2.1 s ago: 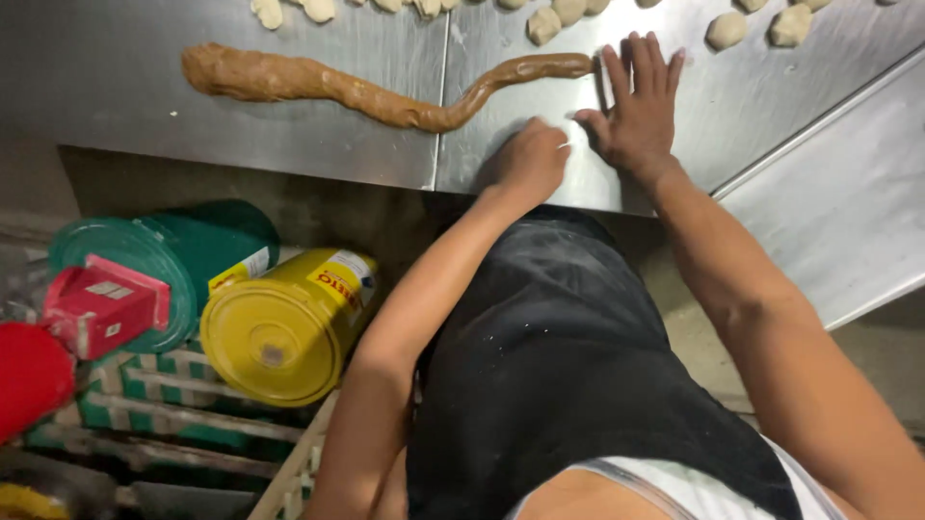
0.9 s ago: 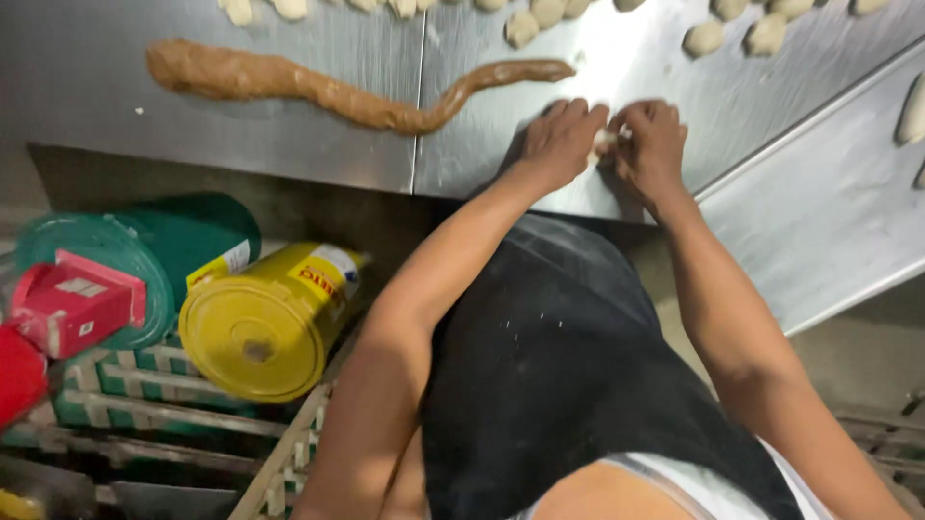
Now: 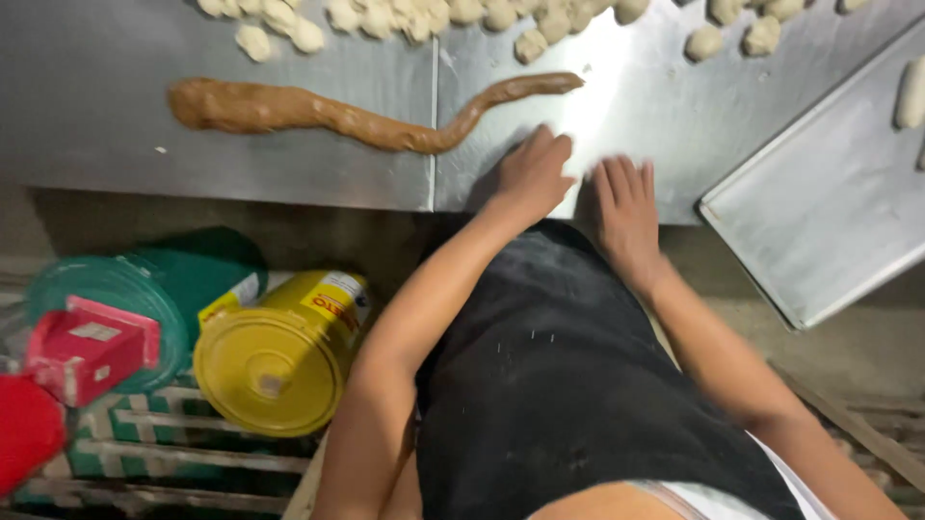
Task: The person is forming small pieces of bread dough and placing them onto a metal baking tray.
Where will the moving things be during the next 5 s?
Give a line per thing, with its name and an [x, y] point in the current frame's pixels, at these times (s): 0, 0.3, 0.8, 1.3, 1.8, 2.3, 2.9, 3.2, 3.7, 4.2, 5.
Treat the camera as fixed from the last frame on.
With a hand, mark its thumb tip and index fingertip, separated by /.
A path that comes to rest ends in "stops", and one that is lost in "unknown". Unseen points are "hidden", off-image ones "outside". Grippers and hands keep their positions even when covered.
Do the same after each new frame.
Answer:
white dough piece: hidden hidden [629, 139] outside outside hidden hidden hidden hidden hidden outside
white dough piece: [530, 45] [530, 45] [530, 45] [530, 45] [530, 45] [539, 55] [423, 225] [391, 226] [505, 126] [396, 157] [557, 147]
left hand: [572, 178]/[565, 153] [450, 218]/[436, 212] [444, 214]/[433, 209] [499, 184]/[487, 176] [509, 171]/[497, 165] [545, 61]/[520, 53] [420, 228]/[410, 210] [387, 228]/[382, 211] [509, 140]/[511, 119] [395, 159]/[397, 144] [557, 145]/[560, 126]
right hand: [599, 204]/[601, 166] [562, 150]/[624, 85] [612, 156]/[614, 138] [887, 203]/[894, 177] [911, 224]/outside [850, 180]/[871, 156] [529, 111]/[532, 96] [541, 100]/[546, 96] [540, 149]/[533, 127] [530, 110]/[529, 101] [578, 147]/[577, 123]

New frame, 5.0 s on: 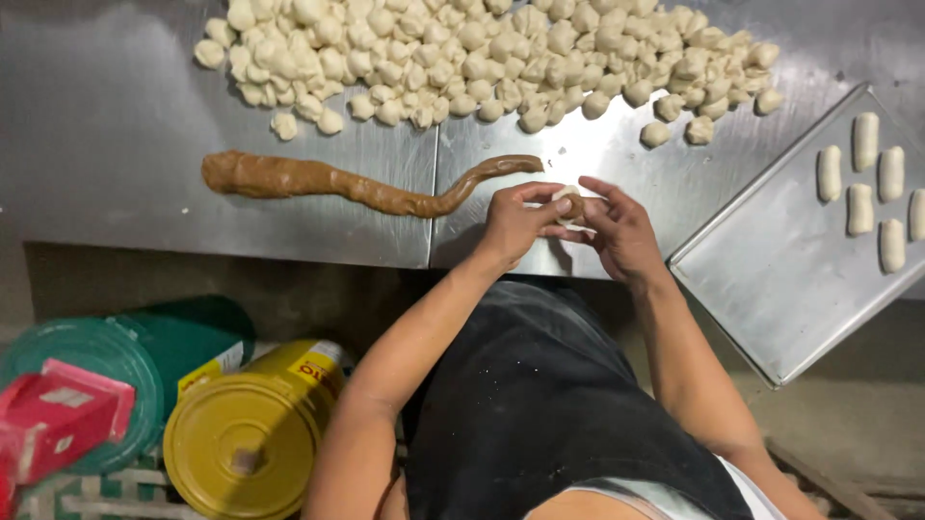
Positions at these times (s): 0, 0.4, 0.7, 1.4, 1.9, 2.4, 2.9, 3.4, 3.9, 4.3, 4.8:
white dough piece: [568, 204] [602, 209] [623, 208] [633, 199] [600, 202] [567, 205] [606, 214] [611, 213] [605, 216] [599, 222] [610, 221]
left hand: [566, 203]/[566, 188] [594, 216]/[589, 195] [620, 211]/[611, 200] [619, 218]/[629, 202] [523, 240]/[523, 225] [557, 213]/[559, 207] [593, 204]/[591, 182] [594, 218]/[595, 205] [582, 221]/[586, 204] [574, 230]/[585, 210] [455, 257]/[441, 250]
right hand: [586, 203]/[582, 185] [609, 211]/[609, 201] [620, 209]/[624, 205] [633, 202]/[637, 197] [565, 168]/[591, 125] [569, 190]/[580, 158] [602, 207]/[614, 185] [605, 221]/[607, 207] [607, 223]/[602, 205] [594, 237]/[591, 206] [560, 153]/[620, 110]

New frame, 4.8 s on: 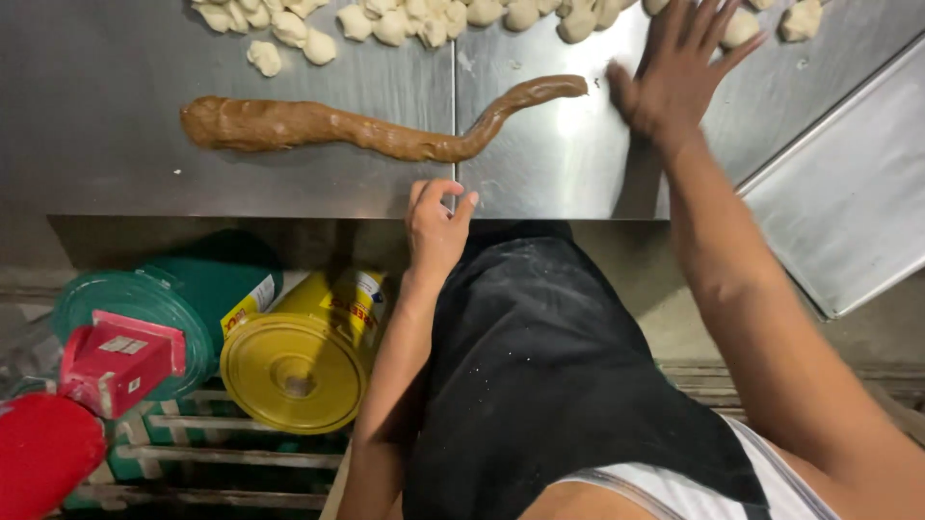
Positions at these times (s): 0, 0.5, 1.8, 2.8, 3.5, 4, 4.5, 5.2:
white dough piece: [641, 147] [655, 144] outside [919, 97] stops
white dough piece: [739, 27] [739, 27] outside [425, 189] [578, 108] [633, 119] [642, 104] [627, 109]
left hand: [475, 198]/[459, 190] [475, 185]/[463, 182] [776, 29]/[802, 8] [422, 199]/[412, 180] [585, 130]/[586, 100] [641, 116]/[638, 106] [643, 109]/[641, 117] [589, 135]/[595, 113]
right hand: [601, 59]/outside [668, 156]/[680, 135] outside [583, 91]/[585, 86] [610, 138]/[605, 114] [658, 120]/[661, 103] [659, 103]/[667, 98] [622, 43]/outside

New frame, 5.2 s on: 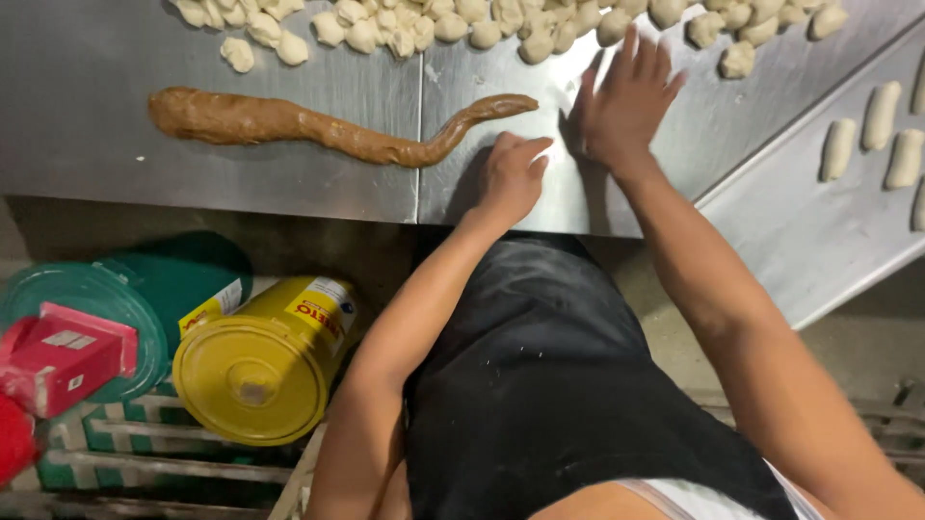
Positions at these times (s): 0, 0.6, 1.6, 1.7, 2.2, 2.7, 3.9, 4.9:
white dough piece: [583, 141] [573, 143] [595, 151] [599, 145] [596, 145] [589, 174] [854, 211] [906, 194]
left hand: [545, 162]/[550, 143] [565, 165]/[566, 160] [592, 148]/[599, 132] [590, 147]/[599, 134] [578, 154]/[588, 132] [523, 190]/[515, 174] [515, 176]/[507, 170] [542, 38]/[526, 60]
right hand: [579, 82]/[624, 39] [580, 110]/[599, 72] [610, 149]/[616, 130] [605, 152]/[611, 138] [610, 159]/[606, 139] [562, 207]/[603, 162] [879, 213]/[882, 197] [899, 224]/[918, 216]

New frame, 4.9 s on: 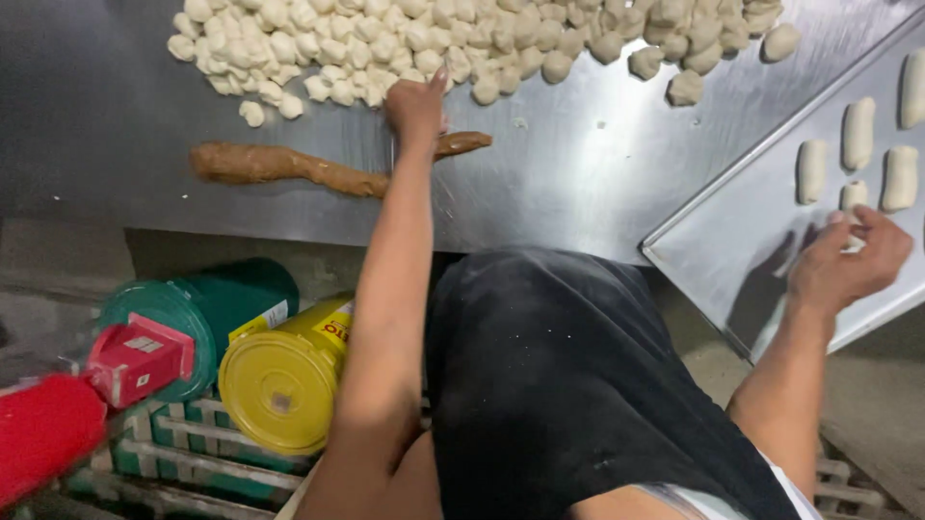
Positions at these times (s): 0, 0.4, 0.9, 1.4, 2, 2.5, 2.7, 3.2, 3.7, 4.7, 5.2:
white dough piece: [854, 199] [811, 210] stops
white dough piece: [438, 82] [390, 136] [279, 270] [231, 210] [356, 171] [494, 181] [509, 181] [495, 182] [485, 184] [467, 187] [461, 195]
left hand: [446, 77]/[436, 96] [413, 140]/[401, 119] [318, 269]/[315, 259] [299, 205]/[301, 189] [407, 186]/[404, 158] [520, 179]/[518, 170] [522, 177]/[521, 164] [508, 180]/[520, 171] [450, 197]/[453, 181] [495, 185]/[490, 167] [488, 188]/[492, 165]
right hand: [837, 232]/[856, 222] [568, 158]/[572, 146] [408, 140]/[402, 133] [426, 164]/[431, 138] [433, 177]/[431, 158] [523, 176]/[530, 169] [537, 183]/[540, 170] [522, 176]/[525, 171] [476, 130]/[500, 81] [490, 180]/[512, 170] [496, 197]/[500, 182]

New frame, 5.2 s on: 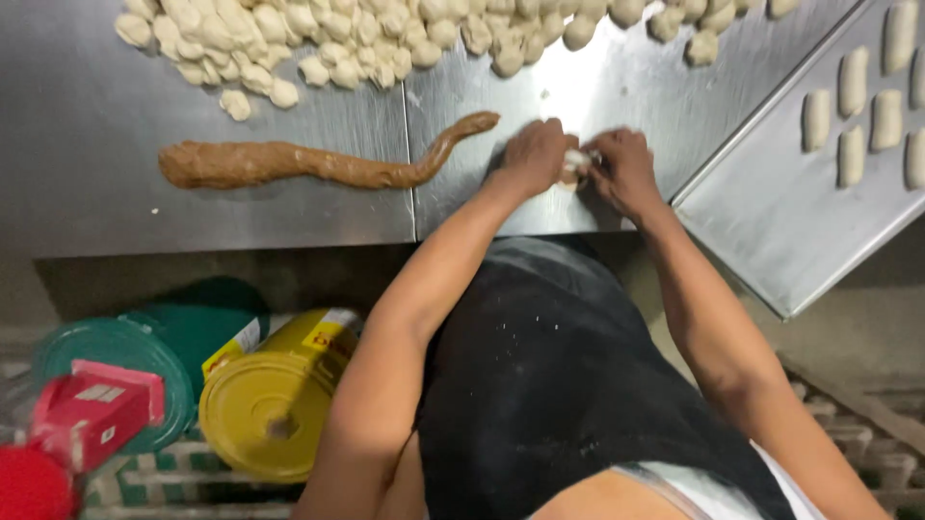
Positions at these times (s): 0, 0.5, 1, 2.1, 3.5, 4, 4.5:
white dough piece: [575, 166] [587, 155] hidden [837, 196] outside stops
white dough piece: [701, 48] [701, 48] [701, 48] [701, 48] [701, 48] [701, 48] [724, 94]
left hand: [570, 159]/[577, 134] [564, 170]/[574, 152] [419, 229]/[406, 222] [540, 190]/[532, 186] [611, 175]/[600, 169] [703, 85]/[693, 70] [728, 90]/[716, 78]
right hand: [582, 167]/[588, 151] [590, 186]/[584, 158] [550, 131]/[624, 77] [855, 203]/[872, 196] outside outside [914, 252]/[915, 260]

